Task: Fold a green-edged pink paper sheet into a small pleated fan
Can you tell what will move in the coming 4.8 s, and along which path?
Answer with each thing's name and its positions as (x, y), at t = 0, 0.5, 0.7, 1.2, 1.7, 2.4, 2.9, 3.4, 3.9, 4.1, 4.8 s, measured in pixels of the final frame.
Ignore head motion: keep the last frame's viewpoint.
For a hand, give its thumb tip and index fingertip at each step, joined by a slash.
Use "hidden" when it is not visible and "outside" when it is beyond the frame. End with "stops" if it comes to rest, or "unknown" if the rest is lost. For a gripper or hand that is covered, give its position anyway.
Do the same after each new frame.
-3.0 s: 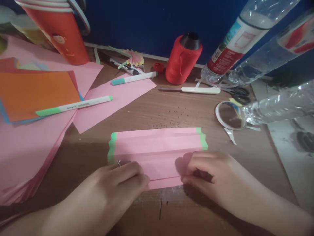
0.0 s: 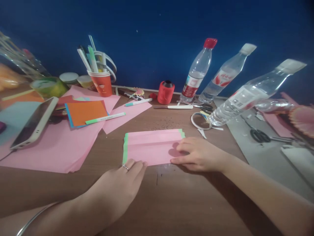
green-edged pink paper sheet: (154, 147) (154, 147) (155, 147) (154, 147) (154, 147) (156, 147) (154, 147) (162, 166) (156, 168) (155, 172) (157, 173)
left hand: (127, 181)/(145, 165) (125, 176)/(140, 165) (119, 175)/(137, 165) (120, 180)/(142, 165) (134, 179)/(149, 164) (130, 179)/(138, 167) (134, 164)/(135, 167) (145, 152)/(139, 161) (146, 148)/(147, 151) (144, 151)/(146, 153) (129, 161)/(141, 157)
right hand: (182, 162)/(172, 161) (184, 161)/(182, 161) (185, 159)/(186, 160) (184, 157)/(187, 158) (184, 157)/(173, 155) (202, 159)/(187, 158) (170, 162)/(167, 157) (179, 152)/(177, 157) (168, 149)/(168, 150) (165, 153)/(164, 154) (167, 158)/(166, 157)

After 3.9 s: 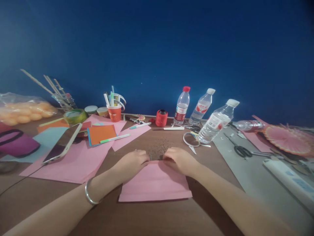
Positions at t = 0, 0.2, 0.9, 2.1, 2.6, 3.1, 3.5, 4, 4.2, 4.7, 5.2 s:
green-edged pink paper sheet: (156, 181) (155, 185) (156, 185) (153, 187) (155, 135) (154, 155) stops
left hand: (148, 162)/(148, 166) (146, 165)/(147, 168) (133, 174)/(143, 172) (131, 168)/(135, 167) (132, 147)/(134, 153) (145, 166)/(149, 166) (149, 166)/(147, 169) (143, 163)/(145, 169) (141, 164)/(141, 169) (142, 160)/(146, 166) (143, 163)/(146, 167)
right hand: (165, 163)/(165, 164) (163, 167)/(163, 168) (164, 171)/(164, 171) (171, 172)/(170, 169) (173, 147)/(172, 150) (168, 164)/(165, 166) (162, 164)/(164, 165) (163, 160)/(163, 164) (164, 159)/(167, 162) (163, 156)/(167, 160) (164, 158)/(169, 160)

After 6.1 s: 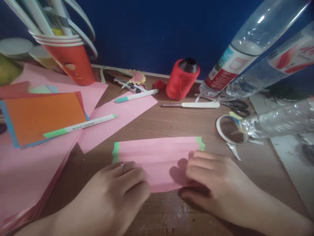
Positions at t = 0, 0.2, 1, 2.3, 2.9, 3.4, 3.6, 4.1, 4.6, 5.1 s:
green-edged pink paper sheet: (159, 164) (160, 164) (158, 164) (167, 166) (170, 164) (171, 177) (171, 176) (169, 165) (169, 162) (166, 165)
right hand: (184, 189)/(202, 189) (182, 191)/(198, 190) (185, 170)/(178, 170) (175, 171)/(175, 136) (190, 164)/(188, 131) (216, 219)/(190, 168) (213, 218)/(188, 165) (184, 193)/(186, 184) (182, 187)/(179, 188) (185, 183)/(192, 189)

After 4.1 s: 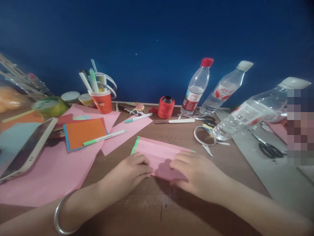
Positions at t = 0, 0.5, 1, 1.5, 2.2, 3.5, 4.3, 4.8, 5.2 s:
left hand: (149, 173)/(153, 176) (146, 172)/(149, 177) (138, 176)/(145, 184) (140, 178)/(149, 185) (138, 176)/(150, 181) (146, 175)/(147, 182) (143, 175)/(150, 177) (135, 182)/(145, 178) (135, 184)/(144, 182)
right hand: (172, 176)/(173, 170) (171, 174)/(170, 177) (173, 172)/(179, 176) (175, 167)/(182, 176) (178, 168)/(184, 175) (173, 172)/(173, 179) (177, 171)/(183, 178) (174, 171)/(179, 174) (175, 175)/(169, 176)

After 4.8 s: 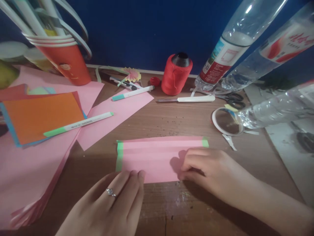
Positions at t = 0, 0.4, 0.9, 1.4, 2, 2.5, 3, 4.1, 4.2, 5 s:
left hand: (125, 198)/(142, 182) (124, 204)/(139, 189) (137, 174)/(138, 177) unknown
right hand: (182, 171)/(189, 176) (185, 180)/(176, 178) (181, 178)/(183, 177) unknown

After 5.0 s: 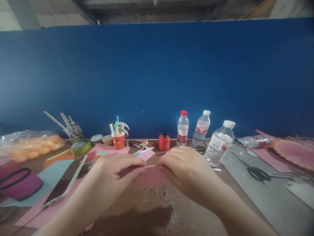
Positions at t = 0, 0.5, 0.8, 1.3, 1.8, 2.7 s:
green-edged pink paper sheet: (152, 176) (149, 169) (148, 168) (148, 167) (160, 206) (159, 211)
left hand: (141, 169)/(143, 169) (128, 162)/(132, 165) (119, 157)/(121, 164) (119, 150)/(121, 151) (141, 189)/(143, 192) (145, 199)/(150, 200)
right hand: (165, 165)/(163, 170) (172, 158)/(170, 167) (177, 156)/(176, 164) (188, 147)/(185, 155) (179, 183)/(179, 185) (168, 196)/(169, 200)

